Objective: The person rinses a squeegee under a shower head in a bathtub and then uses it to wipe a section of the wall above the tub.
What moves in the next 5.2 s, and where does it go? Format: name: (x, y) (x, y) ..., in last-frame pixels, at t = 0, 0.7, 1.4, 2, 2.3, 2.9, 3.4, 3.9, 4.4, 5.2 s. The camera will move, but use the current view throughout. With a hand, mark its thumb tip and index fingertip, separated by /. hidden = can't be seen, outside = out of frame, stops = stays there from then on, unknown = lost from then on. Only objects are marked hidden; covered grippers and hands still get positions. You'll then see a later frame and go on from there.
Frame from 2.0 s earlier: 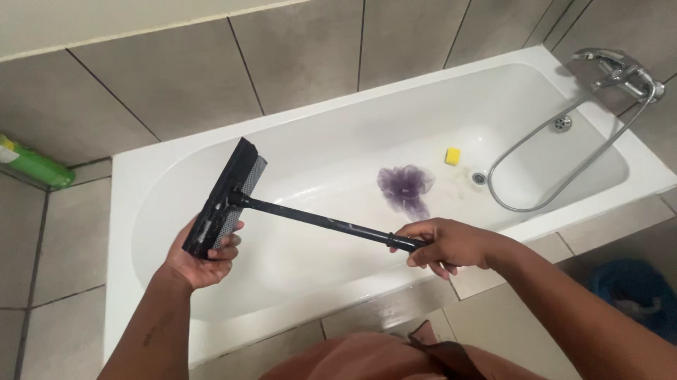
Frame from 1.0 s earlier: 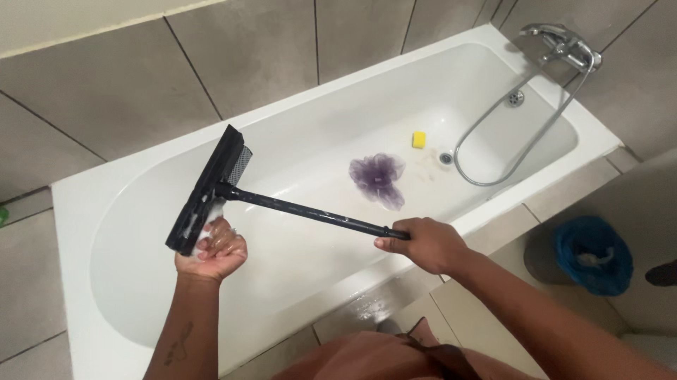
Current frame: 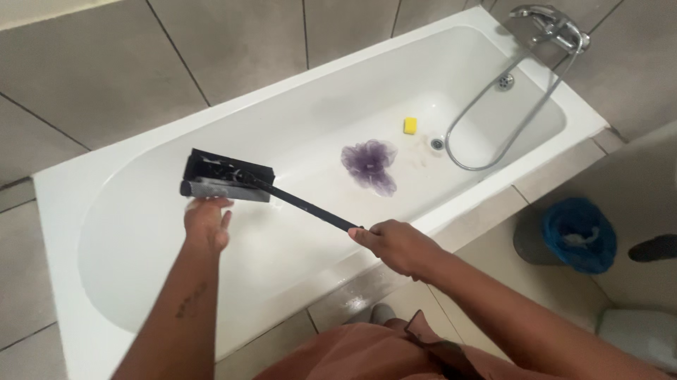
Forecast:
black squeegee: (288, 197) (285, 192) (278, 186) (280, 167) (284, 176) (337, 173) (424, 156) (451, 126) (547, 104) (563, 110)
left hand: (229, 203)/(217, 189) (242, 182)/(226, 187) (220, 177)/(240, 173) (241, 172)/(236, 178) (225, 176)/(239, 185) (264, 172)/(306, 173) (400, 154)/(401, 150) (445, 111)/(444, 103) (506, 117)/(498, 119) (484, 130)/(479, 136)
right hand: (349, 231)/(382, 262) (366, 236)/(406, 272) (372, 230)/(412, 262) (382, 219)/(425, 254) (382, 222)/(414, 256) (402, 222)/(425, 250) (509, 202)/(516, 218) (577, 161)/(568, 174) (582, 147)/(570, 141) (576, 133)/(575, 130)

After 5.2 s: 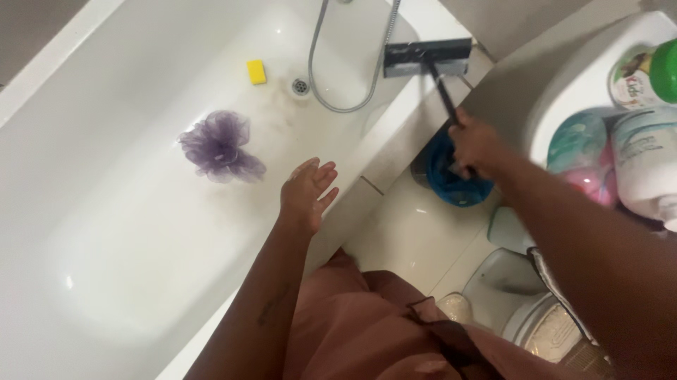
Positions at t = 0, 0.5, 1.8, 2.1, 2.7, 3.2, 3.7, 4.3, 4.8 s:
black squeegee: (440, 87) (355, 186) (260, 140) (280, 72) (274, 44) (269, 44) (283, 5) outside outside
left hand: (314, 165)/(319, 160) (285, 195)/(289, 189) (253, 127)/(266, 122) (265, 71)/(282, 63) (268, 52)/(278, 45) (263, 29)/(268, 23) outside outside outside
right hand: (455, 129)/(461, 115) (385, 252)/(390, 216) (336, 221)/(313, 164) (357, 155)/(339, 97) (358, 73)/(338, 49) (353, 18)/(356, 45) outside outside outside

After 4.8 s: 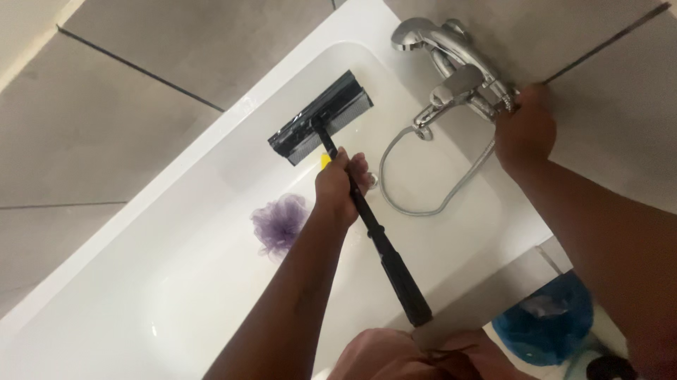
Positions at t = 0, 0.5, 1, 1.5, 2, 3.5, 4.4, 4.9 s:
black squeegee: (345, 174) (353, 176) (320, 188) (325, 208) (332, 228) (279, 292) (277, 296) (273, 292)
chrome handheld shower head: (444, 44) (441, 32) (317, 163) (314, 174) (323, 185) hidden hidden hidden
chrome faucet lever: (457, 84) (457, 84) (457, 84) (454, 83) (447, 124) stops
left hand: (340, 149)/(357, 157) (353, 155)/(355, 146) (305, 160)/(319, 147) (318, 169)/(327, 174) (314, 190)/(336, 191) (255, 262)/(270, 244) (249, 269)/(266, 250) (245, 269)/(264, 250)
right hand: (499, 113)/(519, 102) (473, 59)/(458, 66) (407, 237)/(391, 233) (429, 104)/(423, 102) (442, 93)/(437, 91) unknown

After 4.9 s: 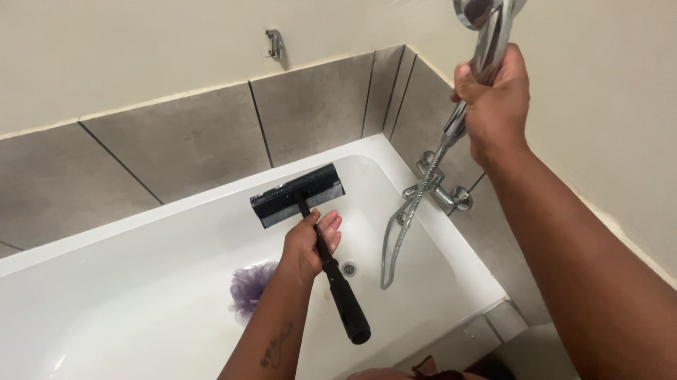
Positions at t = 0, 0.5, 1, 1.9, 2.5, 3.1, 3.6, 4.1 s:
black squeegee: (317, 239) (333, 217) (344, 222) (323, 224) (305, 235) (292, 240) (363, 249) (402, 249)
chrome handheld shower head: (491, 44) (559, 70) (565, 117) (502, 112) (425, 126) (392, 153) (574, 200) (636, 207)
left hand: (312, 215)/(321, 213) (336, 187)/(341, 188) (351, 196)/(356, 201) (328, 199)/(334, 200) (307, 207)/(312, 208) (292, 214)/(298, 214) (368, 225)/(373, 224) (411, 226)/(414, 225)
right hand: (460, 66)/(475, 61) (510, 90)/(534, 91) (514, 139)/(536, 143) (460, 132)/(477, 128) (397, 157)/(415, 141) (360, 179)/(377, 175) (521, 213)/(545, 213) (579, 213)/(604, 217)

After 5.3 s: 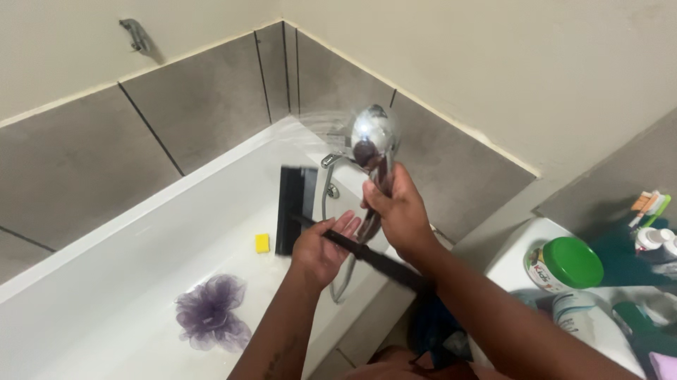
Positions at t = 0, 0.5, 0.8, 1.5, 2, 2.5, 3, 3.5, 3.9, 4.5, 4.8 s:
black squeegee: (332, 235) (320, 204) (298, 197) (287, 174) (300, 168) (331, 142) (329, 142) (323, 144) (322, 143) (289, 175) (249, 197)
chrome handheld shower head: (376, 164) (330, 135) (316, 144) (297, 130) (315, 135) (349, 114) (347, 113) (341, 116) (341, 117) (306, 141) (266, 160)
left hand: (327, 223)/(335, 220) (324, 185)/(334, 182) (324, 189)/(313, 189) (306, 166)/(308, 169) (324, 166)/(320, 168) (353, 149)/(347, 144) (350, 148)/(344, 145) (342, 150)/(338, 149) (343, 150)/(337, 148) (306, 180)/(302, 177) (271, 203)/(267, 202)
right hand: (365, 184)/(368, 176) (326, 153)/(327, 140) (334, 140)/(311, 136) (315, 122)/(298, 120) (363, 161)/(356, 152) (497, 179)/(471, 153) (518, 187)/(493, 153) (470, 150)/(441, 121) (455, 137)/(426, 114) (348, 112)/(339, 117) (303, 146)/(285, 147)

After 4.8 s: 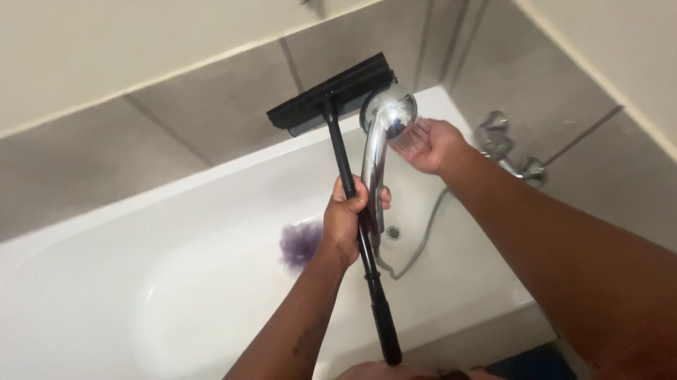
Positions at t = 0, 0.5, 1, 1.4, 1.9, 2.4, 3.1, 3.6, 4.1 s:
black squeegee: (346, 179) (352, 190) (396, 162) (468, 137) (439, 134) (396, 131) (404, 155) (418, 161) (403, 149)
chrome handheld shower head: (377, 142) (388, 153) (435, 126) (522, 97) (484, 98) (433, 89) (445, 124) (465, 129) (445, 113)
left hand: (367, 193)/(362, 190) (375, 200)/(370, 204) (417, 168)/(411, 167) (489, 150)/(485, 144) (460, 151)/(456, 146) (418, 144)/(414, 141) (422, 169)/(419, 168) (440, 177)/(434, 174) (427, 161)/(426, 165)
right hand: (424, 123)/(402, 119) (406, 111)/(392, 108) (562, 212)/(550, 180) outside outside (640, 192)/(622, 142) (500, 119)/(477, 121) (501, 95)/(488, 85) (614, 192)/(600, 153)

